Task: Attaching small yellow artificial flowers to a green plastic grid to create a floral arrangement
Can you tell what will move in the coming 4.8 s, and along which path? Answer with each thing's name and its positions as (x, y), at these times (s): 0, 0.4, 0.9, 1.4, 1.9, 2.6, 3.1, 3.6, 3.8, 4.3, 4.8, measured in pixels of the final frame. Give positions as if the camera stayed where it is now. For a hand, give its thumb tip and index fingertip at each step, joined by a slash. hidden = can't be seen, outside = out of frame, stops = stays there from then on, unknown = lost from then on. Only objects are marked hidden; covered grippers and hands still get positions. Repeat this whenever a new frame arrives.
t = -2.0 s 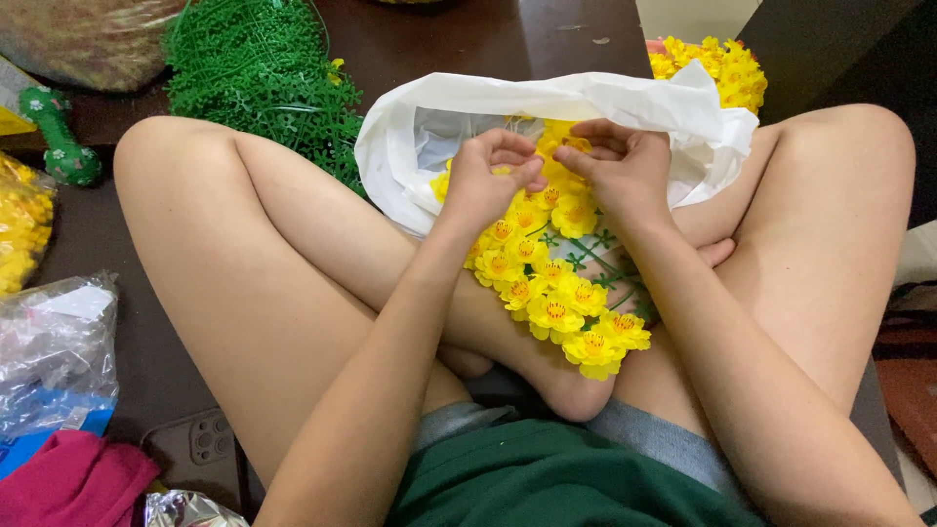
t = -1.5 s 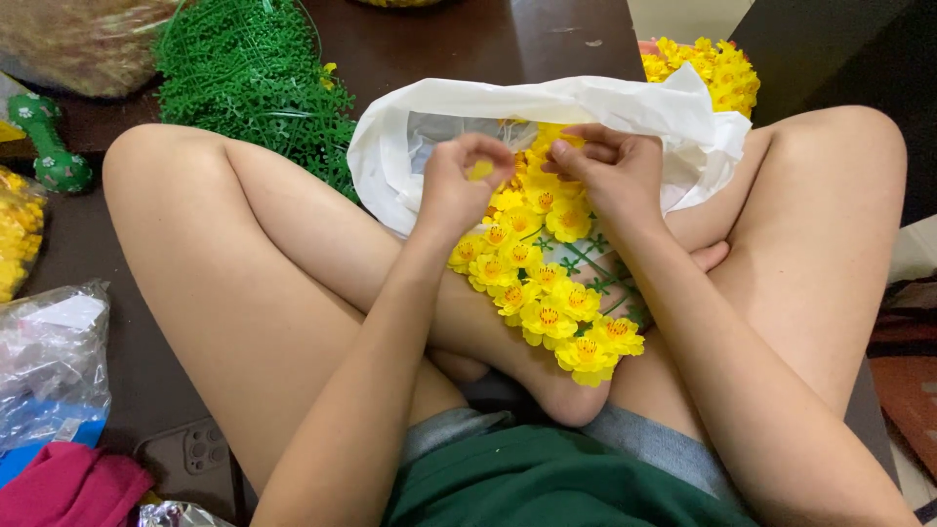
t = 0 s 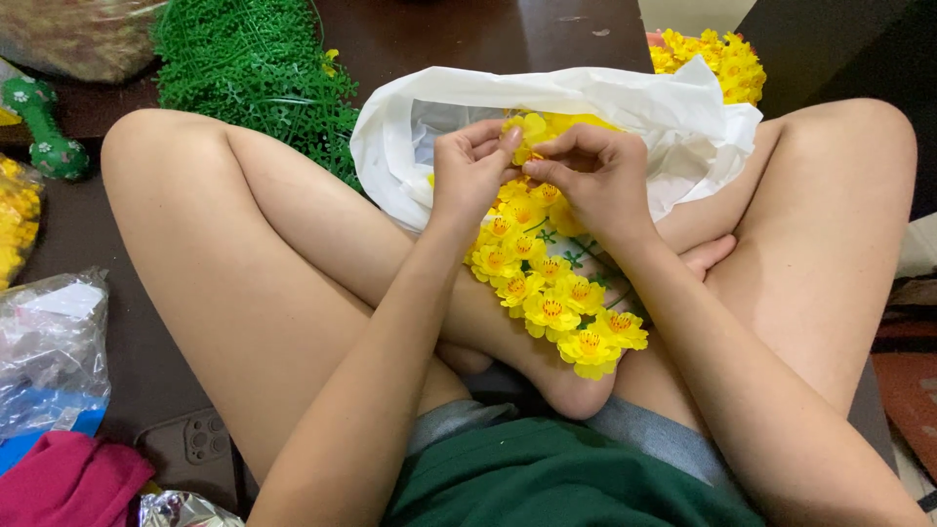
small yellow artificial flower: (527, 139) (531, 140) (544, 141) (613, 62) (614, 98) (553, 134) (575, 116) (536, 135) (535, 135) (539, 138) (544, 140)
left hand: (520, 127)/(522, 122) (529, 130)/(530, 122) (539, 136)/(548, 125) (489, 90)/(502, 63) (549, 154)/(534, 153) (542, 183)/(538, 154) (529, 126)/(528, 124) (526, 123)/(529, 119) (526, 125)/(529, 120) (533, 125)/(538, 123) (533, 127)/(542, 127)
right hand: (526, 166)/(537, 146) (530, 156)/(541, 136) (534, 151)/(559, 136) (599, 61)/(613, 49) (620, 91)/(619, 81) (522, 158)/(547, 136) (551, 106)/(562, 104) (531, 149)/(542, 133) (532, 152)/(544, 131) (532, 148)/(546, 127) (537, 151)/(557, 134)

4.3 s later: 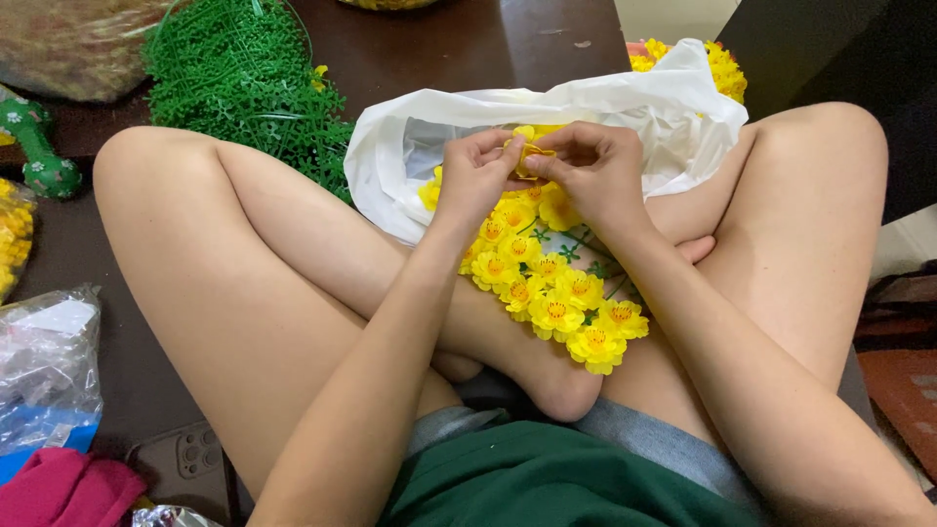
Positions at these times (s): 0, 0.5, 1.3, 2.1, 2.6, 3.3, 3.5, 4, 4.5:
small yellow artificial flower: (531, 149) (537, 151) (578, 146) (562, 209) (553, 217) (554, 213) (549, 213) (539, 212) (537, 212)
left hand: (525, 136)/(531, 134) (525, 139)/(535, 138) (538, 167)/(539, 162) (542, 238)/(532, 238) (542, 202)/(542, 199) (542, 203)/(545, 198) (535, 205)/(537, 197) (524, 209)/(529, 198) (521, 210)/(525, 201)
right hand: (524, 160)/(538, 138) (530, 162)/(550, 145) (566, 153)/(580, 136) (558, 216)/(561, 196) (548, 230)/(555, 208) (550, 216)/(553, 202) (545, 214)/(551, 204) stops

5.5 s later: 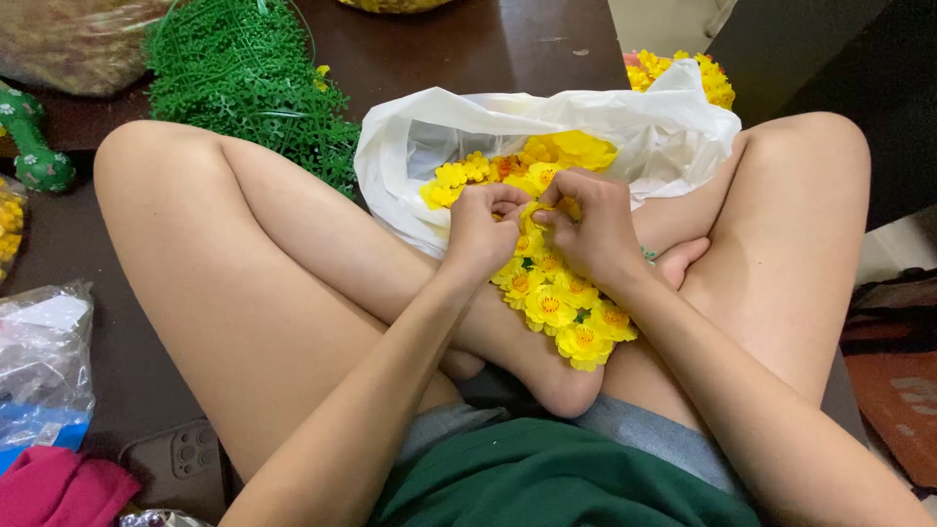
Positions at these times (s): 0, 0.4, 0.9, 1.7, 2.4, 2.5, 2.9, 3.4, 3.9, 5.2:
green plastic sprig with yellow flowers: (552, 275) (550, 274) (551, 323) stops
small yellow artificial flower: (534, 214) (528, 190) hidden hidden hidden hidden hidden hidden hidden hidden
small yellow artificial flower: hidden hidden hidden hidden (453, 153) (455, 152) (467, 162) (502, 167) (510, 167) (518, 174)
left hand: (520, 208)/(528, 204) (507, 196)/(512, 183) (416, 154)/(443, 98) (427, 172)/(429, 159) (445, 143)/(440, 134) (449, 141)/(443, 133) (452, 154)/(466, 149) (492, 150)/(493, 143) (502, 160)/(501, 152) (514, 175)/(515, 151)
right hand: (537, 211)/(546, 210) (539, 206)/(546, 190) (521, 177)/(521, 178) (534, 154)/(543, 144) (524, 169)/(525, 150) (522, 170)/(526, 150) (522, 167)/(525, 148) (518, 175)/(522, 163) (521, 163)/(528, 156) (518, 171)/(521, 159)

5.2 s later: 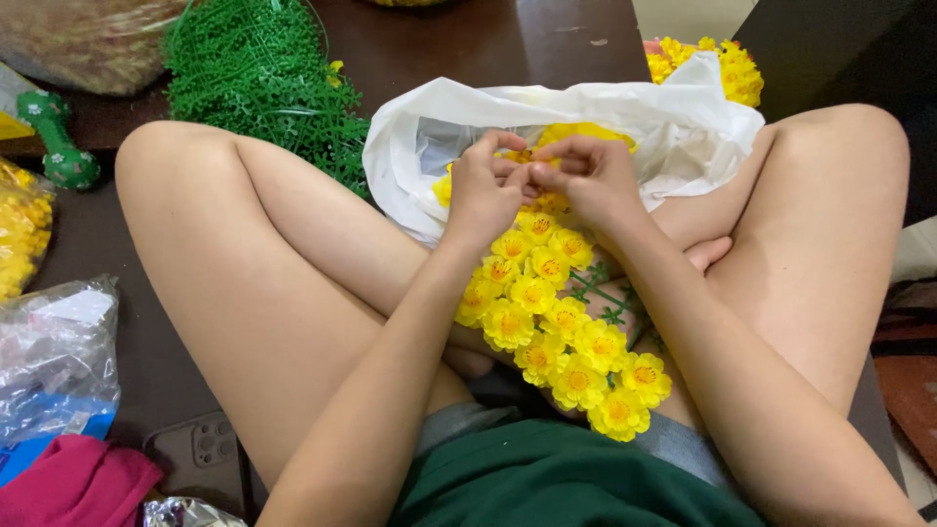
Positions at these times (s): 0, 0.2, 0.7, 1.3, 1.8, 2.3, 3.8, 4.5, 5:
small yellow artificial flower: (530, 170) (590, 139) (598, 141) (566, 152) (561, 142) (564, 147) (525, 159) (570, 142) (581, 141)
left hand: (526, 171)/(527, 147) (484, 158)/(480, 148) (571, 184)/(557, 156) (546, 174)/(524, 157) (536, 167)/(523, 156) (538, 159)/(524, 158) (523, 148)/(520, 138) (505, 148)/(513, 141) (539, 173)/(545, 169)
right hand: (529, 167)/(533, 155) (581, 131)/(583, 123) (608, 125)/(608, 123) (536, 151)/(561, 140) (562, 141)/(582, 129) (562, 141)/(587, 121) (527, 167)/(532, 151) (559, 140)/(568, 126) (558, 120)/(582, 133)

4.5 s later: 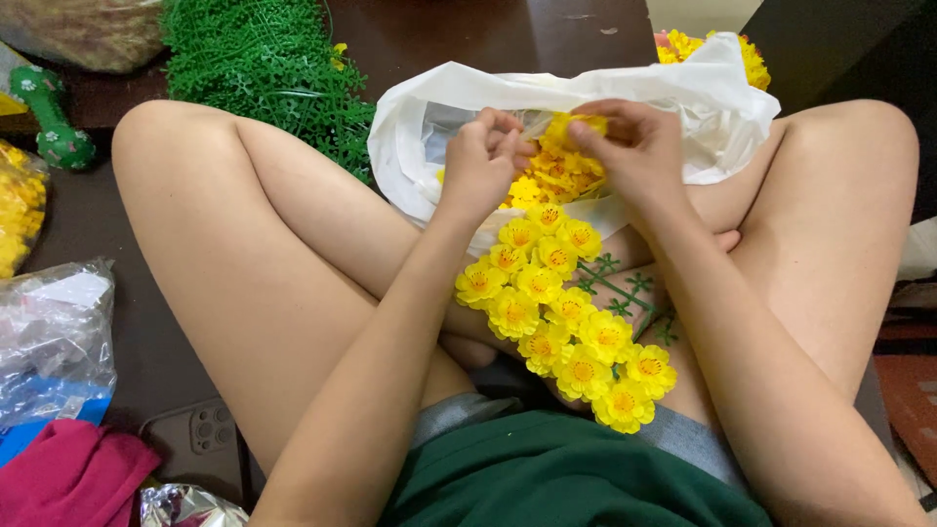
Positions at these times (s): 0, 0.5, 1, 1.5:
small yellow artificial flower: (580, 129) (592, 128) (554, 134) (553, 133)
left hand: (513, 134)/(521, 127) (547, 161)/(552, 157) (538, 128)/(537, 120) (546, 129)/(550, 125)
right hand: (569, 126)/(579, 113) (569, 106)/(592, 120) (557, 152)/(570, 133) (557, 142)/(568, 138)

